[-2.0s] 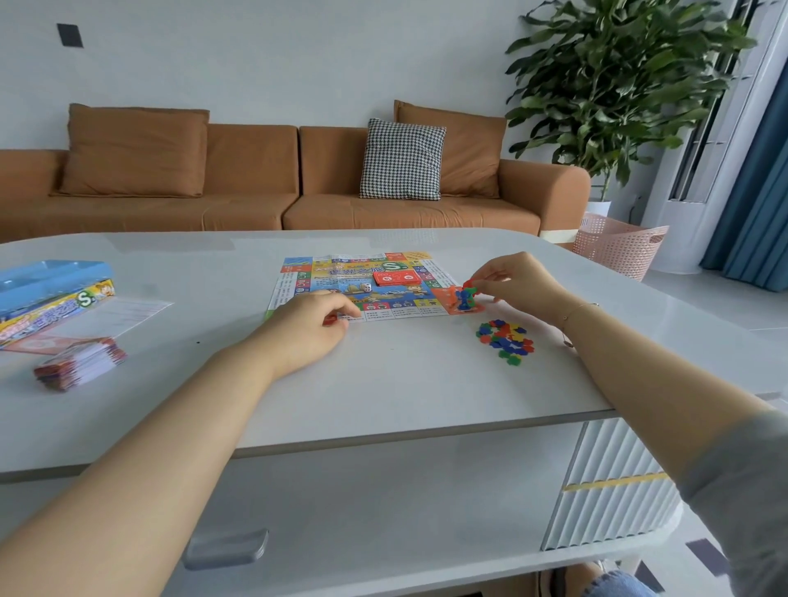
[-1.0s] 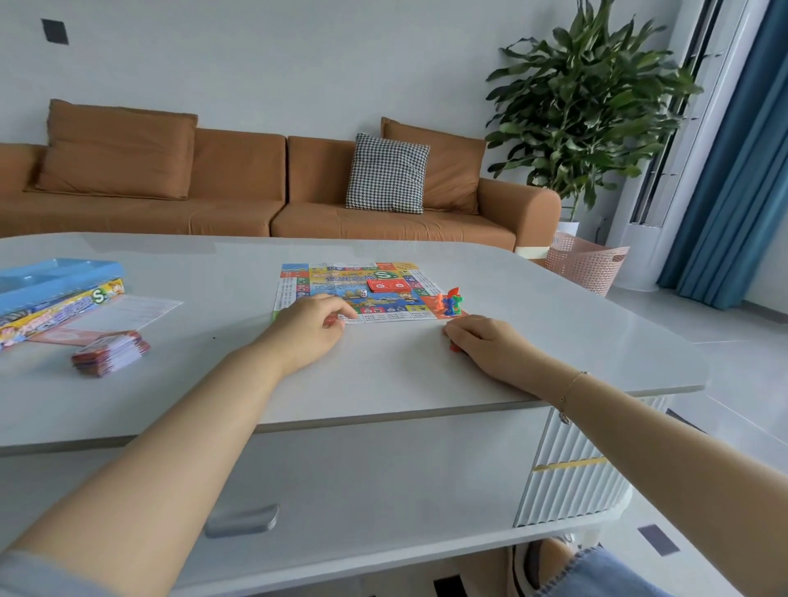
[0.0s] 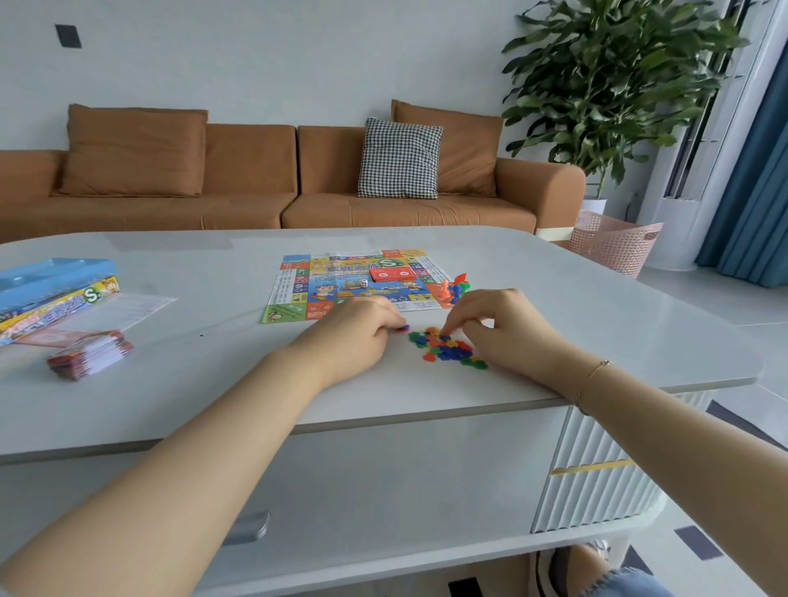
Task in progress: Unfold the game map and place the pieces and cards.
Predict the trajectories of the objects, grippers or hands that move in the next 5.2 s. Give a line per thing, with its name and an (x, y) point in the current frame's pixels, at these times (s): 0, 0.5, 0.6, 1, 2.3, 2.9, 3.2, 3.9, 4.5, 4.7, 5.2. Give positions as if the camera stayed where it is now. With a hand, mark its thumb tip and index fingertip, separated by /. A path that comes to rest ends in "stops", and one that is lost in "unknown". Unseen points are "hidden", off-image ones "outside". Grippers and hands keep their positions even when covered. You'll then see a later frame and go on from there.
left hand: (374, 321)/(406, 319) (380, 330)/(381, 331) (382, 328)/(382, 332) (357, 329)/(364, 337) (361, 342)/(371, 343) (346, 328)/(365, 331) (367, 341)/(390, 349) (412, 343)/(433, 343) (408, 343)/(448, 335) (409, 345)/(441, 351) (401, 338)/(438, 340)
right hand: (472, 325)/(443, 338) (475, 315)/(448, 328) (473, 318)/(446, 330) (482, 321)/(456, 337) (470, 338)/(470, 331) (423, 334)/(415, 325) (467, 330)/(462, 326) (501, 337)/(471, 343) (503, 330)/(473, 336) (504, 337)/(478, 351) (508, 342)/(459, 350)

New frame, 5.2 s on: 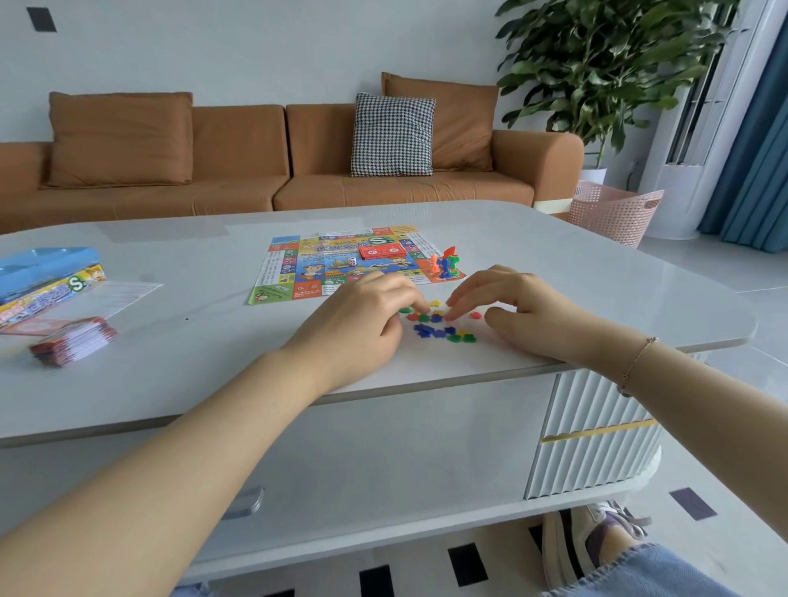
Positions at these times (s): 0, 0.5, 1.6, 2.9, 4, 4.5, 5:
bunch of blue chips: (431, 330) (431, 330) (418, 333) (367, 330) hidden (333, 328) (332, 324)
left hand: (386, 313)/(424, 314) (405, 319)/(435, 325) (337, 321)/(352, 297) (397, 315)/(376, 278) (354, 314)/(323, 326) (330, 304)/(317, 330) (337, 322)/(342, 306)
right hand: (494, 313)/(445, 323) (506, 316)/(461, 331) (467, 343)/(440, 345) (454, 291)/(431, 307) (429, 310)/(416, 325) (392, 321)/(363, 314) (386, 312)/(354, 307)

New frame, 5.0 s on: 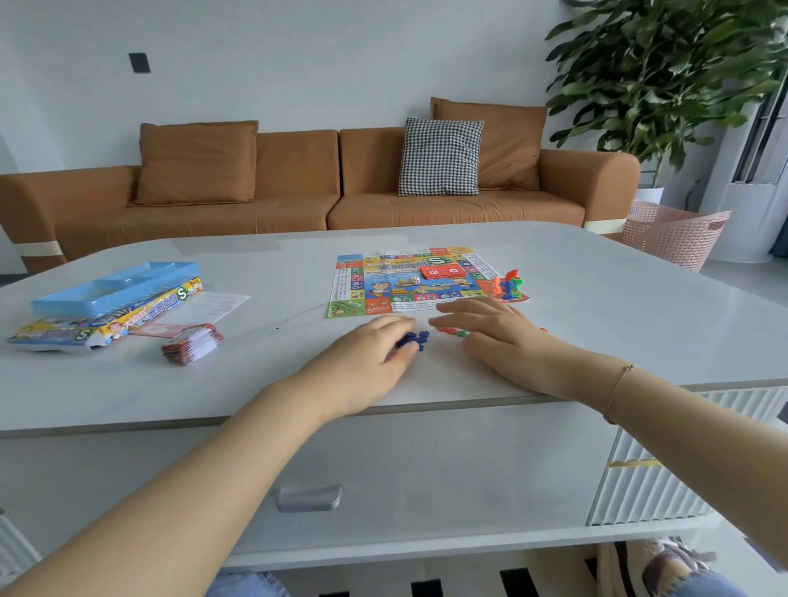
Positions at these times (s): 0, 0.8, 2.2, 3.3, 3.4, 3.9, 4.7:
bunch of blue chips: (412, 340) hidden (310, 285) stops
bunch of red chips: (447, 330) (447, 330) (447, 330) (424, 333) (411, 333) hidden hidden
left hand: (416, 338)/(416, 323) (330, 325)/(316, 308) (279, 287)/(298, 291) (396, 323)/(427, 330) (385, 321)/(412, 333) (429, 319)/(460, 311) (422, 330)/(459, 332)
right hand: (462, 331)/(428, 324) (458, 327)/(437, 338) (455, 337)/(438, 343) (513, 318)/(480, 314) (514, 321)/(477, 317) (522, 314)/(488, 321) (506, 319)/(474, 326)

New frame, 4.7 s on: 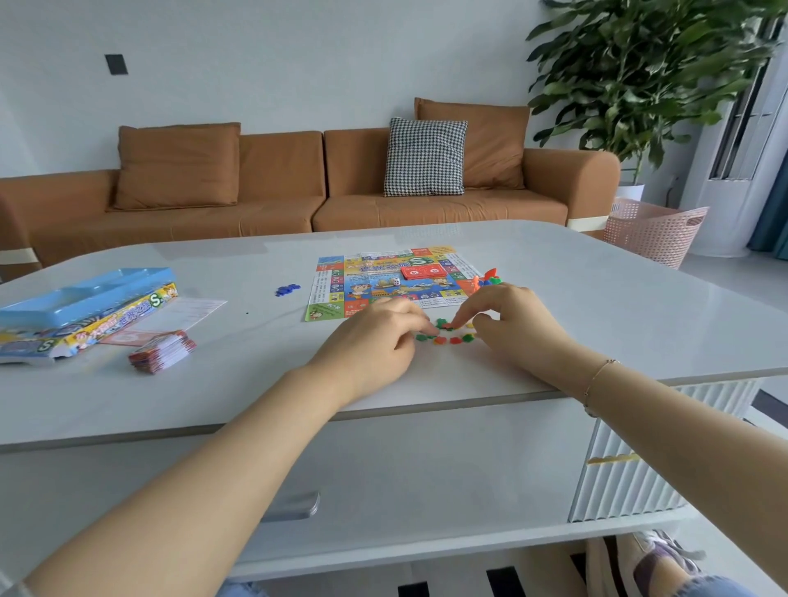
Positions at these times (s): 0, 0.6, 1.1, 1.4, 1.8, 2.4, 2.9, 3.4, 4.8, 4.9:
left hand: (399, 331)/(437, 333) (435, 350)/(431, 355) (414, 331)/(416, 327) (386, 341)/(390, 337) (373, 324)/(406, 330) (390, 336)/(423, 348) (336, 304)/(370, 311) (354, 337)/(372, 322) (437, 326)/(441, 328) (454, 333)/(459, 330)
right hand: (483, 318)/(451, 326) (457, 322)/(443, 323) (445, 315)/(445, 320) (442, 332)/(443, 333) (483, 340)/(438, 338) (498, 355)/(450, 359) (435, 374)/(407, 367) (420, 333)/(400, 331) (522, 317)/(502, 322) (522, 328)/(500, 332)

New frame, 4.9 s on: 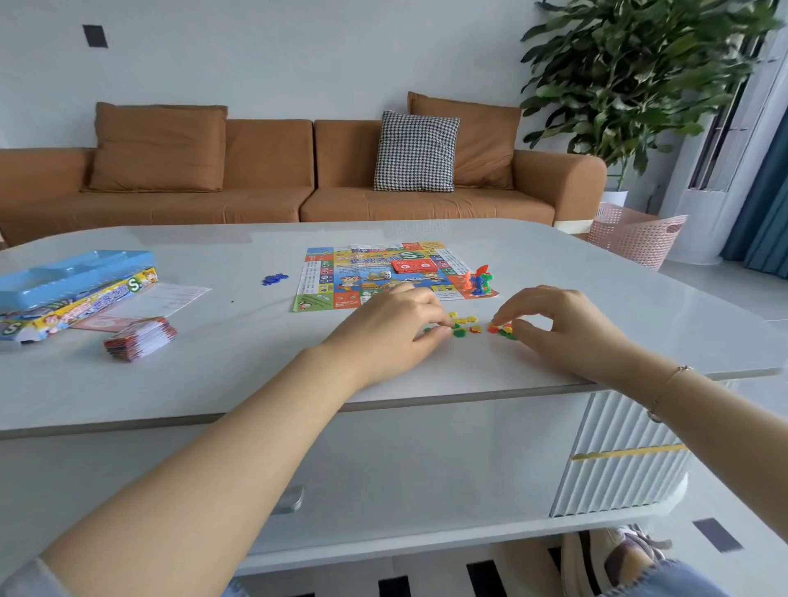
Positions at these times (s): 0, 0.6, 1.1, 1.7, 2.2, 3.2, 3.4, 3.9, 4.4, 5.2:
left hand: (447, 327)/(451, 325) (472, 313)/(478, 324) (469, 321)/(472, 324) (437, 337)/(442, 346) (356, 327)/(367, 331) (394, 330)/(390, 351) (386, 329)/(384, 349) (446, 331)/(461, 332) (445, 326)/(464, 324) (416, 319)/(449, 336)
right hand: (514, 324)/(492, 328) (519, 329)/(493, 335) (538, 316)/(519, 329) (517, 355)/(478, 349) (426, 349)/(395, 343) (483, 308)/(456, 310) (503, 306)/(476, 306) (531, 318)/(503, 331) (532, 317)/(502, 314) (534, 315)/(508, 315)

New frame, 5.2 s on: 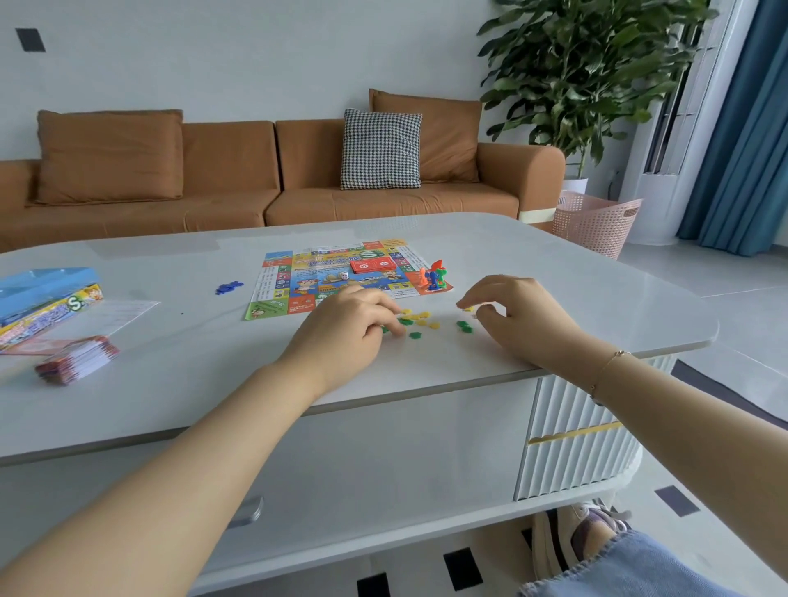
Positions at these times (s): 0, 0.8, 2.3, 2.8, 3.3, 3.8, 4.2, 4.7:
bunch of yellow chips: (422, 319) (413, 317) hidden hidden (478, 314) (479, 296) (472, 295) (464, 280)
left hand: (366, 319)/(401, 333) (366, 318)/(405, 318) (360, 317)/(399, 321) (386, 318)/(425, 321) (391, 316)/(431, 316) (390, 313)/(428, 316) (395, 313)/(429, 317) (397, 293)/(428, 296)
right hand: (483, 306)/(459, 308) (453, 334)/(413, 323) (448, 302)/(432, 316) (466, 304)/(444, 314) (485, 290)/(467, 293) (489, 300)/(470, 292) (475, 307)/(463, 293) (460, 256)/(466, 267)

